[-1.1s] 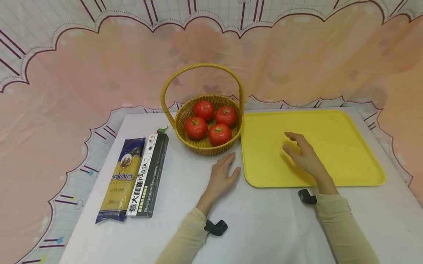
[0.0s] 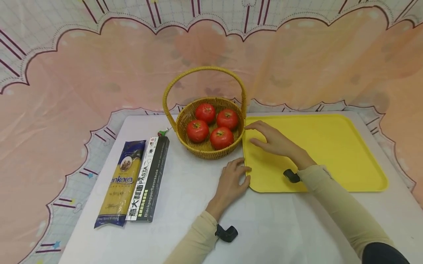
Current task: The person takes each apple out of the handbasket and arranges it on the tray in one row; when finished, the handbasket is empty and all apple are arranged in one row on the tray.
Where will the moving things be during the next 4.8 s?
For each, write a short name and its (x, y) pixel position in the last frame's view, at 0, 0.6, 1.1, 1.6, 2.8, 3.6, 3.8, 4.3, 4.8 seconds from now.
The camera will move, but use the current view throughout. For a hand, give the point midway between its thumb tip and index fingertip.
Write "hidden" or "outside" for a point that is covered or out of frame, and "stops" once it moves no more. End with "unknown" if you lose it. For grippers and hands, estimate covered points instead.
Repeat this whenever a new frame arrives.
red apple: (221, 139) (221, 139) (221, 139) (220, 138) (234, 131) (251, 128) (252, 128) (257, 128) (259, 130)
left hand: (246, 173) (257, 191) (255, 193) stops
right hand: (243, 135) (222, 134) (214, 138) (212, 137) (229, 131) (244, 128) (247, 127) (250, 126) (252, 128)

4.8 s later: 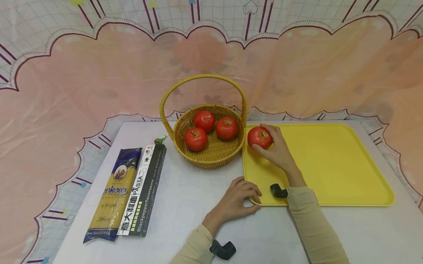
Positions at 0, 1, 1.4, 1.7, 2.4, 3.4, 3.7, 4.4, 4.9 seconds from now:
red apple: (260, 138) (262, 142) (261, 143) (261, 143) (258, 146) stops
right hand: (252, 136) (253, 140) (252, 140) (253, 139) (246, 135) (215, 135) (215, 137) (212, 138) (212, 138)

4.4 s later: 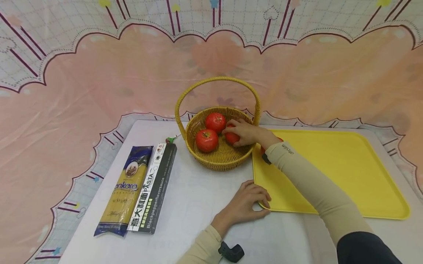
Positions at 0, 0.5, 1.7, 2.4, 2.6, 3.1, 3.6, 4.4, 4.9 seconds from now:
red apple: (233, 135) (233, 135) (236, 135) (242, 136) (244, 136) (251, 137) (261, 136) (275, 138) (287, 138)
right hand: (223, 140) (223, 140) (225, 137) (230, 138) (233, 139) (239, 139) (251, 138) (267, 137) (278, 135)

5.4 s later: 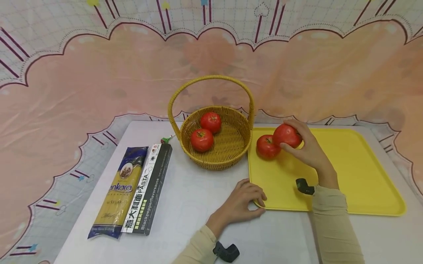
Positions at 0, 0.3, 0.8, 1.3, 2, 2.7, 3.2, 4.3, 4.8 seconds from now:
red apple: (287, 136) (291, 137) (294, 140) (294, 144) stops
right hand: (278, 134) (281, 136) (283, 139) (283, 141) (282, 142) (278, 134) (257, 136) (223, 139) (210, 144)

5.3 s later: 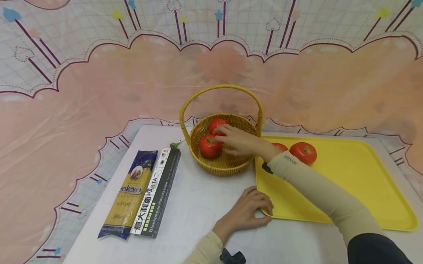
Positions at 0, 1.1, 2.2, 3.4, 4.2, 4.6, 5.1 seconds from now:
red apple: (210, 147) (211, 147) (211, 147) (217, 146) (225, 142) (230, 139) (241, 134)
right hand: (213, 145) (205, 143) (204, 151) (206, 149) (214, 146) (219, 142) (229, 136)

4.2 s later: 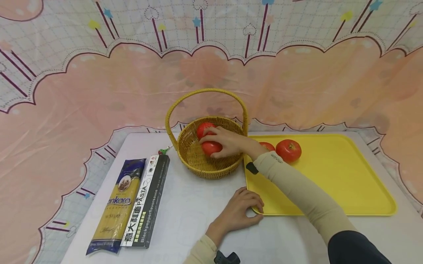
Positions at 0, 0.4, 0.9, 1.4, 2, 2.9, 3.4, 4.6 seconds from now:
red apple: (211, 145) (216, 142) (227, 136) (232, 136) (243, 139) (267, 139) (276, 137) (303, 137)
right hand: (201, 149) (206, 146) (215, 138) (222, 138) (235, 139) (262, 137) (270, 137) (294, 134)

